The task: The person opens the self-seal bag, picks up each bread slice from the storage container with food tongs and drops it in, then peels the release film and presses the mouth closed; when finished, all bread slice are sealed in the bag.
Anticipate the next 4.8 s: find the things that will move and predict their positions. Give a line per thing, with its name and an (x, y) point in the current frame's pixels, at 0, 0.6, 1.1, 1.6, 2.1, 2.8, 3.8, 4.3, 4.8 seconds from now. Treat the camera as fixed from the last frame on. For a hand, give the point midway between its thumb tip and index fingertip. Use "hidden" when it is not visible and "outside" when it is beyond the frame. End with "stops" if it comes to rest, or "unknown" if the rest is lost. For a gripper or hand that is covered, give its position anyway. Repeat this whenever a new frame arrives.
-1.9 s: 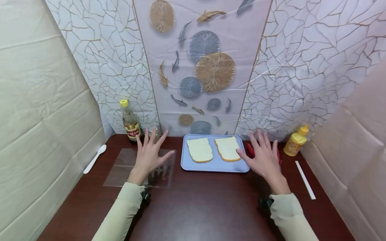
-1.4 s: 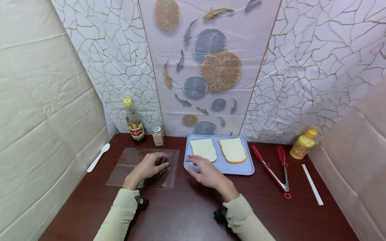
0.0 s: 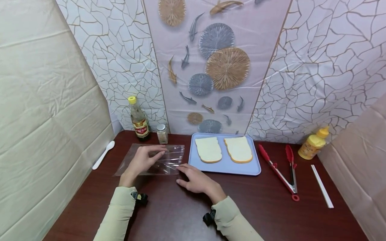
red and steel food tongs: (285, 171) (285, 171) (285, 171) (285, 171) (285, 171) (286, 170) (257, 167) stops
right hand: (181, 172) (181, 174) (184, 170) (246, 160) (287, 162) (288, 171) (261, 165) (258, 166) (258, 169)

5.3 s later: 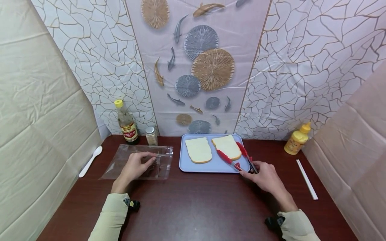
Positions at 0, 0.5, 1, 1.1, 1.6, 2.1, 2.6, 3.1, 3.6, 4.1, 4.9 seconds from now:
white bread slice: (227, 147) (227, 146) (218, 144) (212, 145) (185, 155) (174, 163) (166, 162) (157, 162) (148, 161) (141, 161) (143, 162)
red and steel food tongs: (243, 165) (246, 162) (241, 160) (237, 160) (211, 164) (202, 169) (192, 167) (182, 166) (173, 165) (167, 164) (172, 163)
right hand: (249, 167) (253, 163) (247, 160) (243, 160) (219, 164) (208, 169) (199, 167) (189, 165) (180, 164) (173, 163) (176, 163)

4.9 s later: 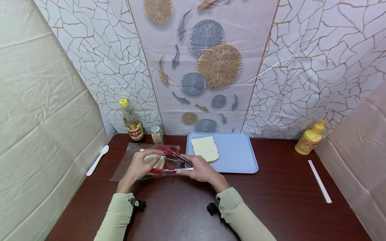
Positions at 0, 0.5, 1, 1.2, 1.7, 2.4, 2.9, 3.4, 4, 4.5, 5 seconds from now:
white bread slice: (205, 149) (205, 149) (205, 149) (205, 149) (206, 149) (211, 147) (210, 147) (210, 147) (203, 147) (192, 156) (186, 164)
red and steel food tongs: (177, 163) (189, 163) (216, 160) (217, 160) (221, 159) (233, 161) (228, 157) (228, 157) (225, 157) (217, 164) (211, 169)
right hand: (182, 163) (195, 164) (221, 162) (224, 161) (228, 160) (240, 162) (234, 159) (235, 159) (231, 158) (223, 164) (217, 169)

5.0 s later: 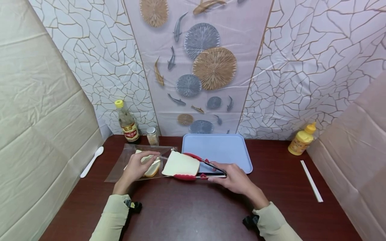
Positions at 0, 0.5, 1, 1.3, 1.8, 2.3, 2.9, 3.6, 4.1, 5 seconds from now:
white bread slice: (182, 165) (173, 164) (164, 163) (158, 162) (151, 160) (144, 159) (143, 160) (145, 160) (149, 161) (148, 160)
red and steel food tongs: (206, 170) (197, 169) (187, 167) (180, 166) (171, 166) (164, 165) (165, 166) (174, 165) (180, 166) (174, 165)
right hand: (212, 169) (203, 168) (194, 166) (187, 164) (178, 164) (171, 165) (171, 165) (178, 165) (186, 166) (179, 164)

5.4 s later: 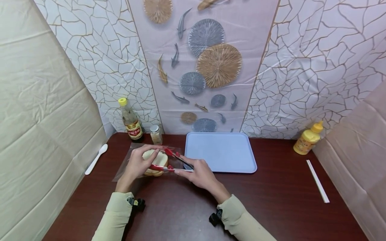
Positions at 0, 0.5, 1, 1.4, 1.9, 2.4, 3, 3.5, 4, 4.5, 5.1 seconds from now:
red and steel food tongs: (176, 163) (181, 162) (208, 163) (243, 156) (271, 155) (282, 158) (279, 165) stops
left hand: (165, 149) (166, 150) (168, 152) (169, 156) (168, 157) (165, 157) (164, 152) (170, 143) (180, 145) (180, 147) (180, 151)
right hand: (181, 162) (187, 163) (215, 163) (249, 157) (275, 157) (286, 160) (285, 168) (248, 156) (189, 157) (181, 151) (179, 151)

